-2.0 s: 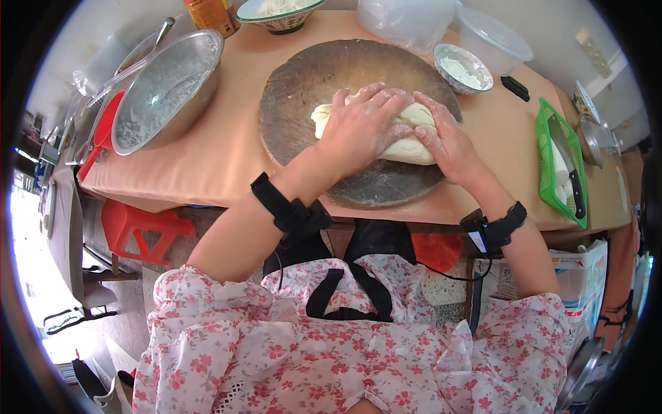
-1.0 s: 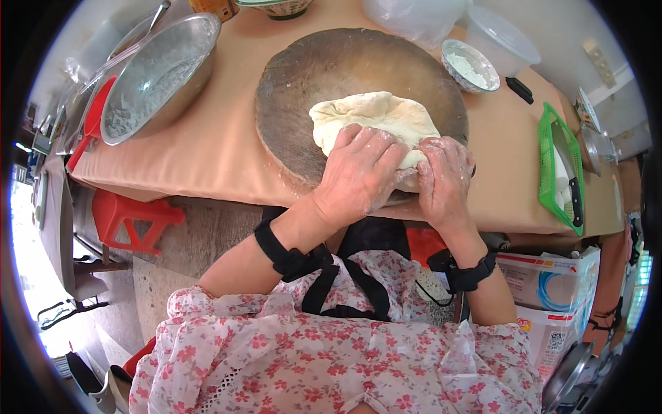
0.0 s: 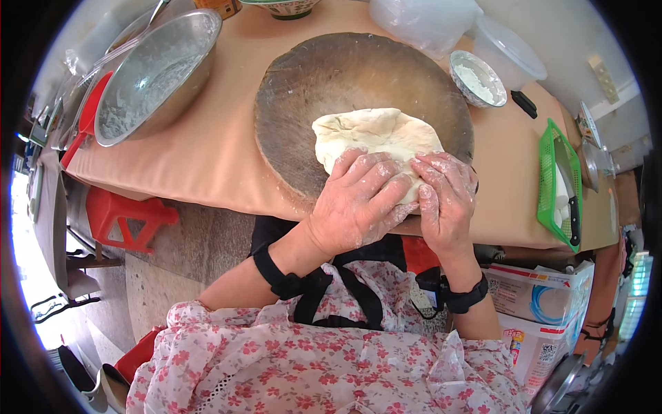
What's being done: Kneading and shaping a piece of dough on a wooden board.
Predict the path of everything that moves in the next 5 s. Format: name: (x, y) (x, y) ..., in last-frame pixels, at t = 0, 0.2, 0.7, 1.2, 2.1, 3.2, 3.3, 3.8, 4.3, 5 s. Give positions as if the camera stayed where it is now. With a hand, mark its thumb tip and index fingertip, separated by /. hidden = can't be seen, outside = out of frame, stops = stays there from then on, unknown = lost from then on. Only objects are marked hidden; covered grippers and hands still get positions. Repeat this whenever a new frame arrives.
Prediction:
pale lump of dough: (381, 150) (380, 150) (380, 151) (382, 150) (381, 148) (381, 149) (381, 149) (394, 155) (390, 155) (385, 154)
right hand: (418, 186)/(416, 164) (417, 186)/(414, 171) (422, 186)/(418, 170) (425, 181)/(420, 164) (428, 180)/(423, 162) (424, 183)/(422, 166) (430, 184)/(428, 169) (417, 357)/(428, 380) (415, 388)/(438, 363) (475, 407)/(482, 407)

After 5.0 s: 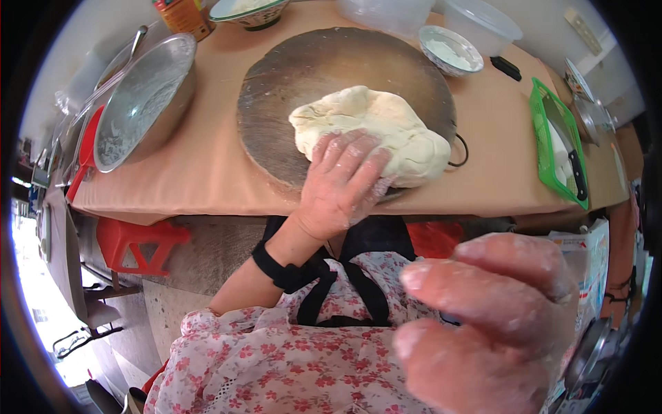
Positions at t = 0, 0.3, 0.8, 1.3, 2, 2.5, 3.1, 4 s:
left hand: (385, 178)/(388, 151) (384, 179)/(387, 153) (386, 183)/(390, 155) (387, 186)/(388, 159) (390, 190)/(391, 160) (389, 192)/(390, 163) (388, 187)/(387, 161) (387, 192)/(392, 160)
right hand: (498, 391)/(504, 390) (448, 150)/(437, 127) (474, 131)/(460, 101) (467, 132)/(444, 101) (430, 107)/(413, 87) (412, 108)/(404, 88) (451, 135)/(446, 112) (418, 117)/(409, 97)

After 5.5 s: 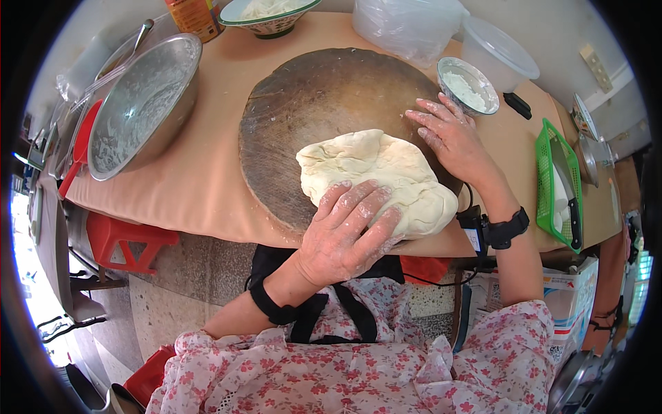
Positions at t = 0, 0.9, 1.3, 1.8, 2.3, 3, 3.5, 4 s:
right hand: (424, 133)/(410, 115) (431, 128)/(417, 115) (422, 124)/(408, 115) (420, 124)/(412, 116) (411, 122)/(408, 117) (430, 124)/(431, 119) (412, 125)/(407, 118) (421, 126)/(423, 125)

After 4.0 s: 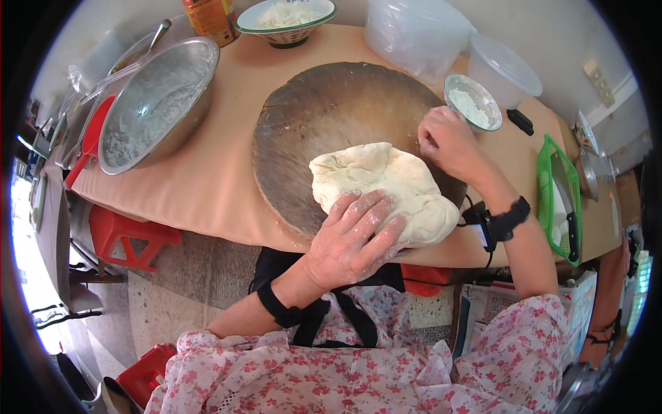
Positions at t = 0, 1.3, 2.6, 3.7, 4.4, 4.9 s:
left hand: (393, 245)/(399, 219) (396, 249)/(403, 225) (377, 209)/(383, 174) (381, 176)/(389, 164) (388, 183)/(390, 169) (387, 187)/(386, 176)
right hand: (426, 141)/(428, 139) (420, 137)/(421, 138) (384, 246)/(401, 185) (381, 230)/(375, 189) (372, 233)/(376, 198) (370, 235)/(376, 205)

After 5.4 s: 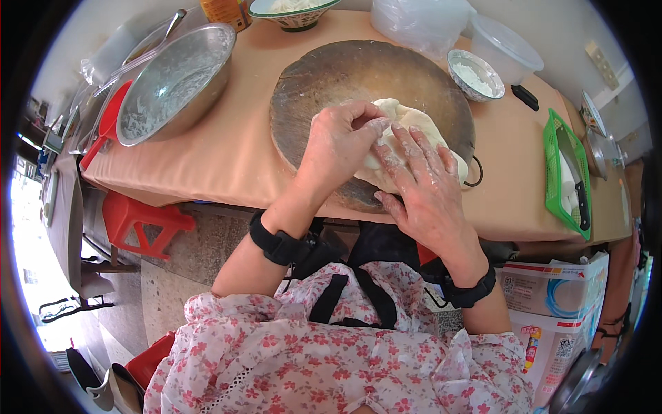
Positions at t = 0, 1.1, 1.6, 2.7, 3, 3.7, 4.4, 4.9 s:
left hand: (381, 127)/(381, 123) (389, 130)/(390, 130) (386, 134)/(391, 131) (393, 132)/(399, 131) (398, 134)/(401, 135) (399, 149)/(405, 138) (419, 153)/(420, 147) (414, 147)/(416, 144)
right hand: (384, 194)/(381, 146) (385, 197)/(381, 148) (386, 198)/(381, 148) (387, 198)/(379, 149) (387, 198)/(381, 151) (388, 197)/(381, 159) (389, 195)/(388, 166) (387, 195)/(387, 165)

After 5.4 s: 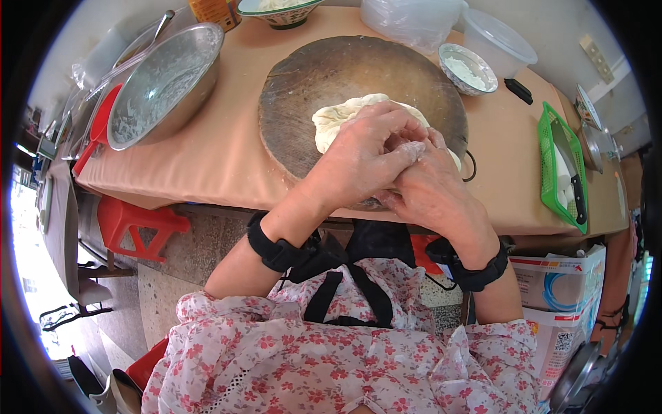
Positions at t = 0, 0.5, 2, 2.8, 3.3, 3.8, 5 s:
left hand: (412, 147)/(416, 139) (428, 157)/(431, 144) (413, 154)/(413, 149) (392, 134)/(387, 131) (381, 146)/(388, 139) (378, 150)/(382, 142) (396, 138)/(390, 140)
right hand: (382, 192)/(375, 155) (381, 183)/(370, 143) (376, 194)/(378, 172) (377, 194)/(370, 166) stops

